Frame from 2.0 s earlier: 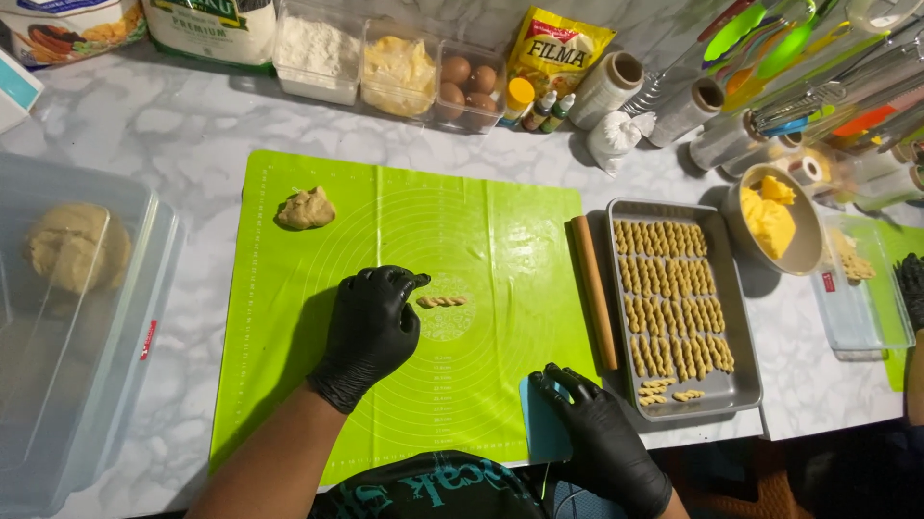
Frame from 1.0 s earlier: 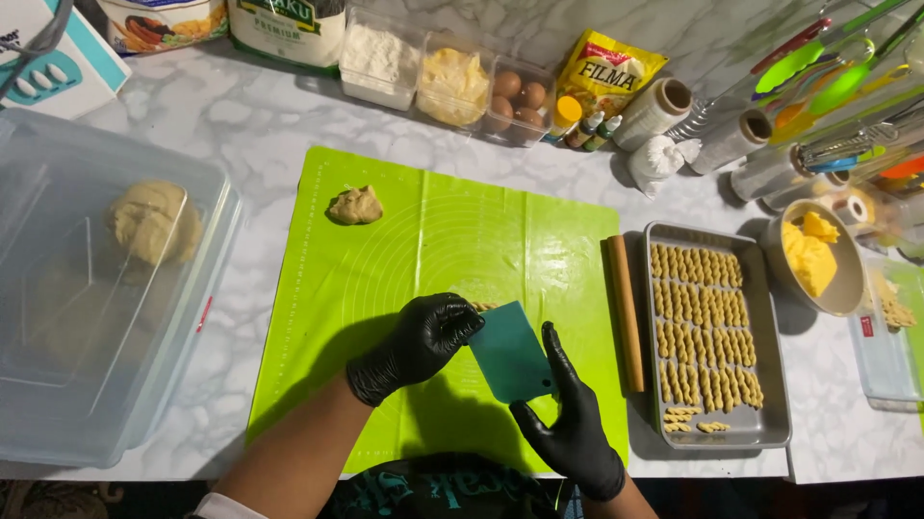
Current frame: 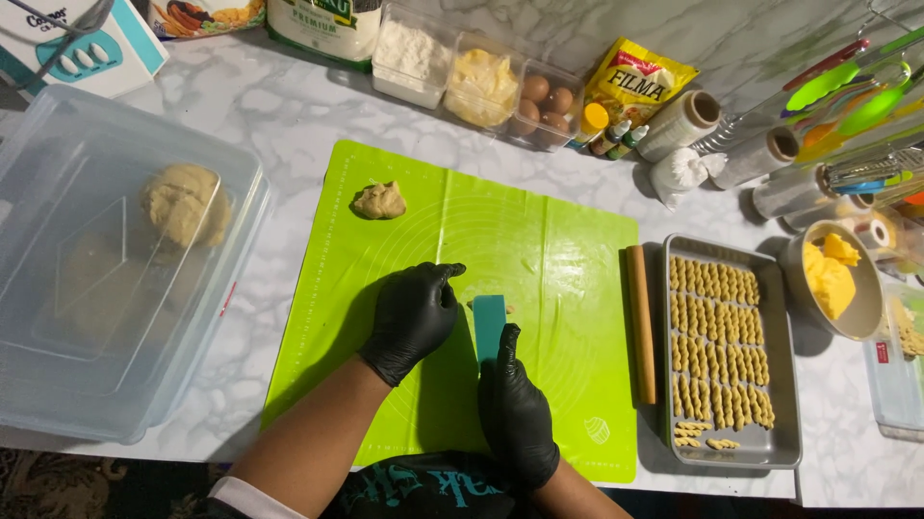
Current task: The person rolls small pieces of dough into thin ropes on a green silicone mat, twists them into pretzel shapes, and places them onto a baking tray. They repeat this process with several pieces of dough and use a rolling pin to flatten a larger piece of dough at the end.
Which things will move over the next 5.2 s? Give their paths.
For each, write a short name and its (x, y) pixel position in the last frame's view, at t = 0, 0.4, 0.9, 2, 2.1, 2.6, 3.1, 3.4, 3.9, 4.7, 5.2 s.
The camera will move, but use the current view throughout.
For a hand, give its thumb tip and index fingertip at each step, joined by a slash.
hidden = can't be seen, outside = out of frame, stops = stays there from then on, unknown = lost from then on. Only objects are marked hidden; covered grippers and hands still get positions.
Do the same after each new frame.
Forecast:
blue plastic dough scraper: (491, 332) (486, 326) (485, 313) (570, 319) (568, 318) (566, 316) (575, 319) stops
small twisted dough strip: (507, 308) (507, 308) (507, 308) (507, 308) (507, 308) (507, 308) (493, 306) (556, 315) (788, 418) (743, 437) (745, 435)
left hand: (443, 292)/(462, 267) (444, 294)/(461, 268) (445, 292)/(458, 266) (423, 225)/(413, 220) (400, 197)/(391, 201) (401, 229)/(386, 187) (464, 280)/(464, 235) (459, 277)/(465, 227) (472, 291)/(474, 235) stops
right hand: (485, 377)/(510, 333) (485, 370)/(503, 326) (492, 361)/(504, 303) (572, 349)/(604, 304) (570, 349)/(604, 301) (557, 335)/(569, 305) (482, 307)/(483, 300) (551, 309)/(541, 313) (781, 462)/(766, 429) (731, 447)/(733, 431) (760, 454)/(752, 432)

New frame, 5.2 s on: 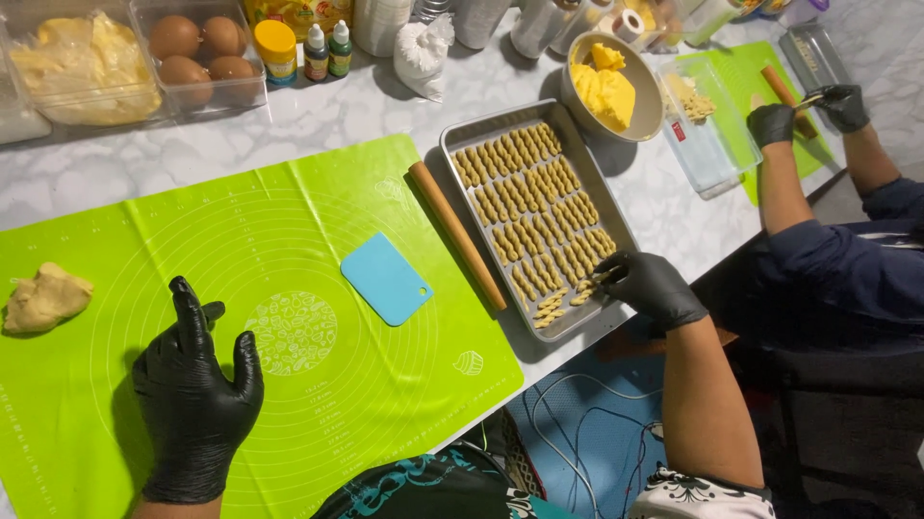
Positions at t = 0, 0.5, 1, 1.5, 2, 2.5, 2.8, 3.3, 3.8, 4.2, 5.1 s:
small lump of dough: (48, 298) (48, 298) (48, 298) (48, 298) (124, 288) (191, 279) (201, 295) (320, 290) (300, 313) (277, 336) (305, 324)
left hand: (244, 335)/(176, 281) (245, 334)/(175, 280) (244, 335)/(176, 279) (155, 336)/(82, 291) (77, 287)/(43, 252) (192, 284)/(198, 269) (223, 297)/(196, 258) (329, 357)/(266, 281) (322, 339)/(236, 272) (304, 315)/(300, 290) (342, 362)/(273, 275)
right hand: (605, 291)/(595, 274) (609, 283)/(605, 263) (612, 286)/(604, 267) (405, 336)/(388, 312) (326, 372)/(305, 346) (324, 376)/(305, 346) (304, 359)/(289, 321) (296, 290)/(294, 297) (283, 314)/(276, 284) (280, 360)/(252, 278) (313, 275)/(307, 318)

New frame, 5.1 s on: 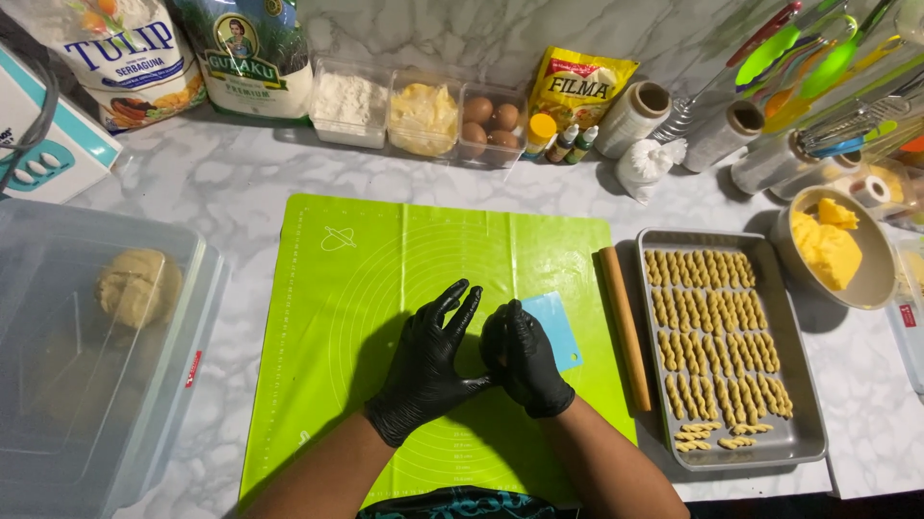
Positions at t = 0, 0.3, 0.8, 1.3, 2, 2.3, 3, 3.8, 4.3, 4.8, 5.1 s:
small lump of dough: (488, 337) (494, 337) (473, 341) (497, 335) (487, 348) (473, 339) (480, 323) (507, 329) (499, 334) (488, 339) (492, 341)
left hand: (497, 382)/(483, 290) (503, 382)/(476, 291) (494, 344)/(493, 325) (493, 353)/(471, 291) (496, 351)/(479, 294) (485, 339)/(477, 296) (486, 340)/(482, 298) (467, 353)/(464, 282) (400, 330)/(389, 257) (492, 361)/(485, 315) (490, 346)/(489, 338)
right hand: (503, 303)/(481, 334) (510, 316)/(482, 325) (483, 328)/(483, 278) (486, 319)/(480, 298) (494, 308)/(481, 313) (480, 321)/(480, 276) (467, 327)/(462, 286) (495, 300)/(484, 315) (449, 361)/(427, 338) (483, 314)/(472, 298) (479, 318)/(467, 306)

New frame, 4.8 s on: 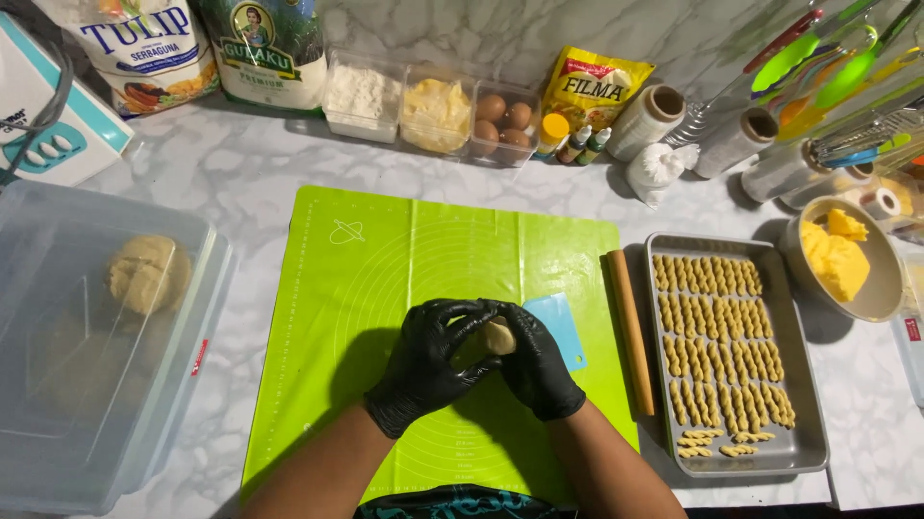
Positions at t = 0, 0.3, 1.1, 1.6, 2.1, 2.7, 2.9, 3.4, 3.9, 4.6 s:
small lump of dough: (498, 337) (502, 339) (502, 342) (507, 322) (492, 318) (505, 334) (512, 330) (511, 327) (501, 337) hidden
left hand: (500, 360)/(495, 313) (498, 344)/(498, 336) (506, 353)/(507, 326) (510, 358)/(496, 298) (508, 351)/(490, 299) (514, 371)/(473, 279) (514, 373)/(474, 281) (507, 358)/(464, 275) (500, 352)/(491, 297) (411, 293)/(381, 255)
right hand: (493, 312)/(482, 295) (489, 316)/(477, 303) (498, 300)/(475, 286) (529, 292)/(490, 279) (493, 317)/(494, 282) (479, 326)/(477, 306) (494, 312)/(484, 301) (539, 291)/(505, 299) (501, 317)/(487, 294) (463, 339)/(456, 317)

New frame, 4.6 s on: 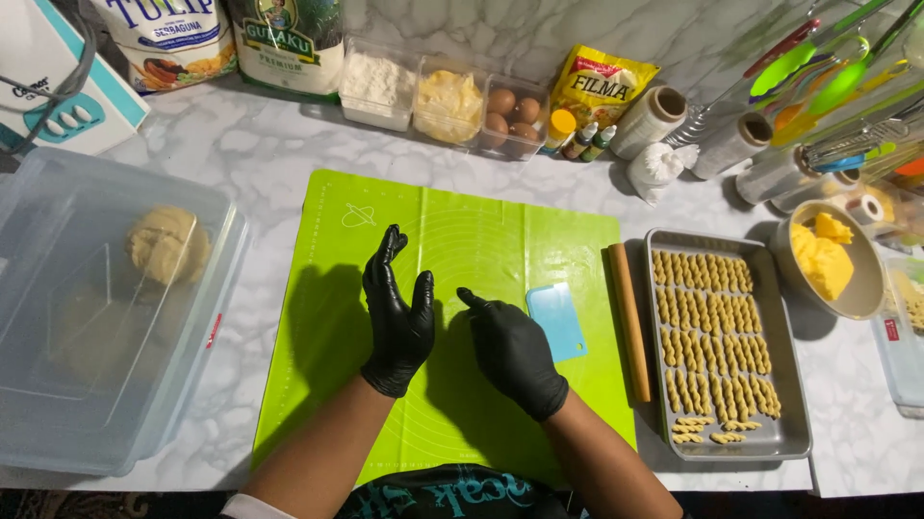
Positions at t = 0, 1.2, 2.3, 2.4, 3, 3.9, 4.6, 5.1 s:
blue plastic dough scraper: (557, 321) (557, 321) (557, 321) (557, 321) (557, 321) (548, 314) (544, 294) (584, 300)
right hand: (471, 321)/(464, 300) (426, 304)/(434, 237) (466, 311)/(462, 254) (460, 310)/(467, 254) (431, 299)/(441, 240) (565, 325)/(577, 301) (533, 318)/(543, 293) (607, 293)/(623, 271)

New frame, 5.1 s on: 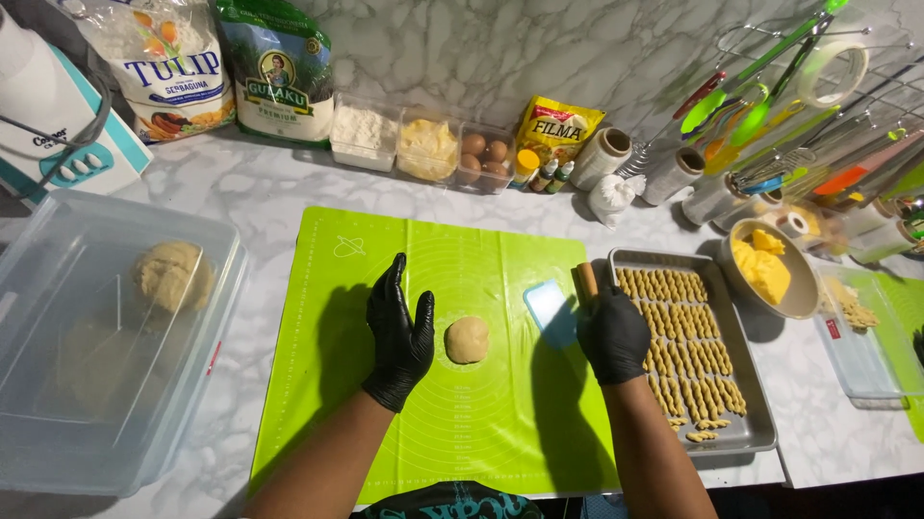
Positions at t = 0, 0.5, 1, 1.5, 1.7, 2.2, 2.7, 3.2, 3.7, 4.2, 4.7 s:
wooden rolling pin: (601, 326) (603, 325) (590, 326) (554, 324) (481, 342) (471, 345) (474, 343) (474, 329) (471, 310) (473, 335) (476, 359)
left hand: (429, 293)/(405, 259) (429, 294)/(405, 257) (439, 297)/(412, 259) (466, 319)/(463, 264) (463, 354)/(459, 338) (433, 355)/(433, 339) (450, 365)/(447, 308) (456, 330)/(450, 282) (441, 283)/(440, 236) (452, 335)/(449, 286) (456, 397)/(451, 339)
right hand: (580, 305)/(591, 285) (595, 319)/(609, 325) (582, 322)/(597, 333) (546, 329)/(549, 326) (507, 353)/(512, 354) (502, 360)/(510, 347) (495, 353)/(498, 309) (496, 320)/(491, 278) (499, 289)/(496, 244) (506, 330)/(494, 288) (502, 373)/(504, 324)

